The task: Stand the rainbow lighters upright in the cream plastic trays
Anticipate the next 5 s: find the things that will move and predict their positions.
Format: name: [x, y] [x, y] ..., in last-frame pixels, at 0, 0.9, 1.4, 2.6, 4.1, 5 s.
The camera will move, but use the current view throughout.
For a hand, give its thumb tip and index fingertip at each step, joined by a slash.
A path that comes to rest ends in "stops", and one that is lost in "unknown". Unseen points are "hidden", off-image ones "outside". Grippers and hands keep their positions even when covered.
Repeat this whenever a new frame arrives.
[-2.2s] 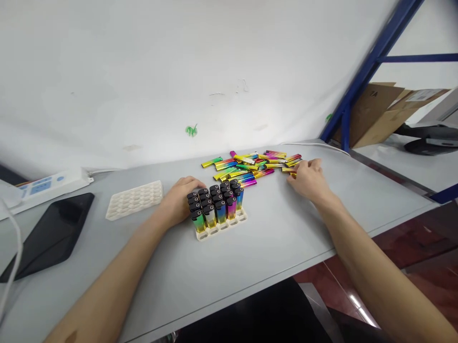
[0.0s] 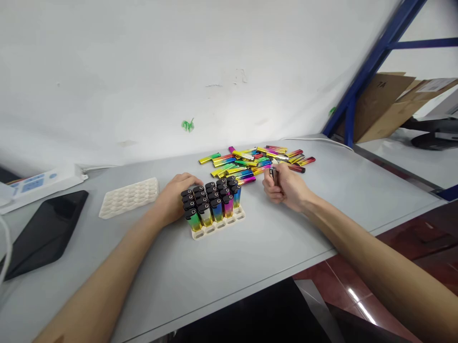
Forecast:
silver and gold lighter: [276, 176] [255, 192] [243, 201] [238, 201] stops
right hand: [267, 164]/[275, 182] [252, 184]/[259, 192] [247, 200]/[251, 192] [279, 169]/[286, 169] [278, 150]/[282, 174] [274, 152]/[276, 176]

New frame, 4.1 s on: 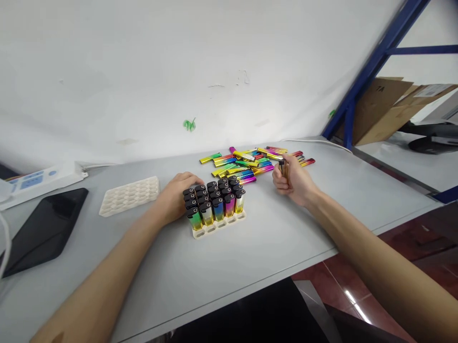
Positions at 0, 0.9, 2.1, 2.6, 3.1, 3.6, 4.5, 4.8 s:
silver and gold lighter: [284, 171] [279, 171] [269, 177] [216, 222] [196, 229] [196, 225] stops
red and gold lighter: [292, 169] [292, 169] [292, 169] [292, 169] [292, 169] [292, 169] [297, 170] [311, 154]
right hand: [279, 151]/[282, 174] [275, 153]/[277, 176] [267, 162]/[263, 178] [219, 226]/[221, 213] [197, 234]/[193, 225] [213, 226]/[202, 209] [299, 175]/[300, 173] [304, 142]/[308, 150]

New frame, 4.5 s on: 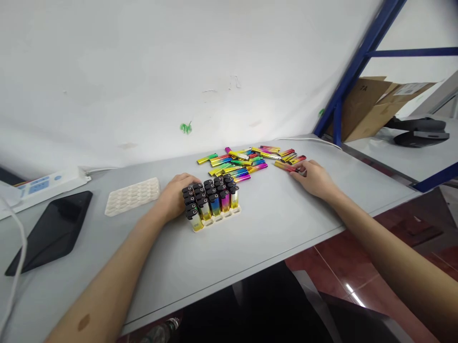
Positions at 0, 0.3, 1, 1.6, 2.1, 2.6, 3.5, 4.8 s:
red and gold lighter: [289, 168] [299, 152] [281, 162] [280, 165] [277, 166] [248, 201] [207, 215] [207, 215]
right hand: [291, 172]/[293, 170] [293, 141]/[297, 148] [279, 144]/[278, 163] [277, 148]/[278, 166] [275, 148]/[270, 166] [249, 190]/[250, 192] [226, 196]/[224, 192] [286, 155]/[289, 150]

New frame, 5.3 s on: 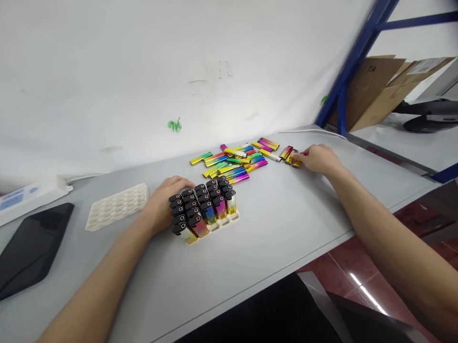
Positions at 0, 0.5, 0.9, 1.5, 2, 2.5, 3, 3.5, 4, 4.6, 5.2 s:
red and gold lighter: [298, 160] [304, 169] [305, 156] [292, 154] [290, 163] [289, 164] [266, 170] [215, 221] stops
right hand: [291, 155]/[302, 158] [290, 157]/[305, 159] [302, 156]/[303, 160] [293, 139]/[288, 149] [283, 149]/[292, 168] [281, 151]/[289, 170] [265, 167]/[267, 175] [219, 225]/[218, 211] [215, 221]/[215, 219] [223, 215]/[224, 211] [215, 219]/[211, 210]

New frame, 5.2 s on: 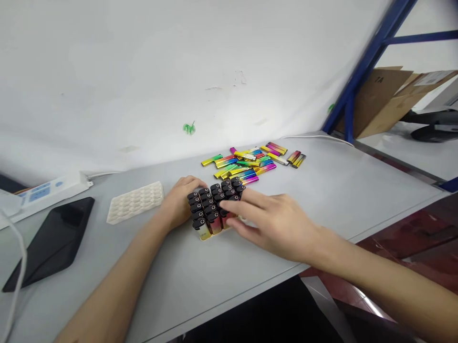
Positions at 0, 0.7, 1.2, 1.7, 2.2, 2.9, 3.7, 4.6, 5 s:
silver and gold lighter: [299, 160] [302, 157] [303, 156] [278, 160] [276, 167] [278, 170] [276, 167] [240, 213] [234, 213]
right hand: [232, 215]/[227, 207] [292, 153]/[304, 151] [301, 159]/[306, 152] [275, 145]/[275, 163] [271, 148]/[272, 168] [269, 159]/[279, 174] [271, 151]/[275, 170] [247, 213]/[250, 202] [255, 183]/[252, 183]

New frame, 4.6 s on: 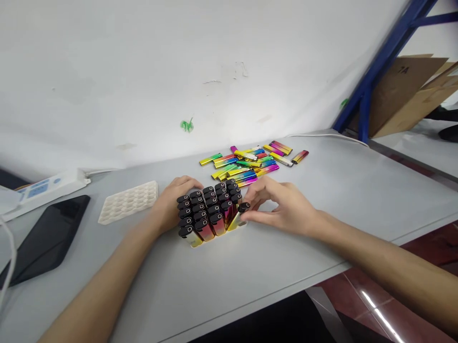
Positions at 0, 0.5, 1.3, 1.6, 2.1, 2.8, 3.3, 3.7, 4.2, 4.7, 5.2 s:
red and gold lighter: [300, 156] [300, 156] [299, 145] [289, 161] [282, 164] [286, 167] [284, 168] [283, 169] [268, 171] [245, 211] [245, 213]
left hand: [194, 203]/[202, 193] [194, 201]/[203, 193] [194, 201]/[202, 192] [193, 201]/[202, 192] [192, 200]/[202, 192] [193, 200]/[202, 192] [193, 200]/[202, 192] [192, 200]/[201, 192] [193, 201]/[202, 193] [195, 200]/[202, 191] [195, 183]/[196, 186]
right hand: [241, 221]/[247, 208] [253, 187]/[250, 187] [289, 145]/[286, 142] [284, 140]/[286, 168] [277, 144]/[274, 167] [278, 151]/[285, 171] [275, 151]/[278, 173] [274, 153]/[277, 169] [264, 168]/[266, 177] [249, 208]/[252, 196] [246, 217]/[257, 207]

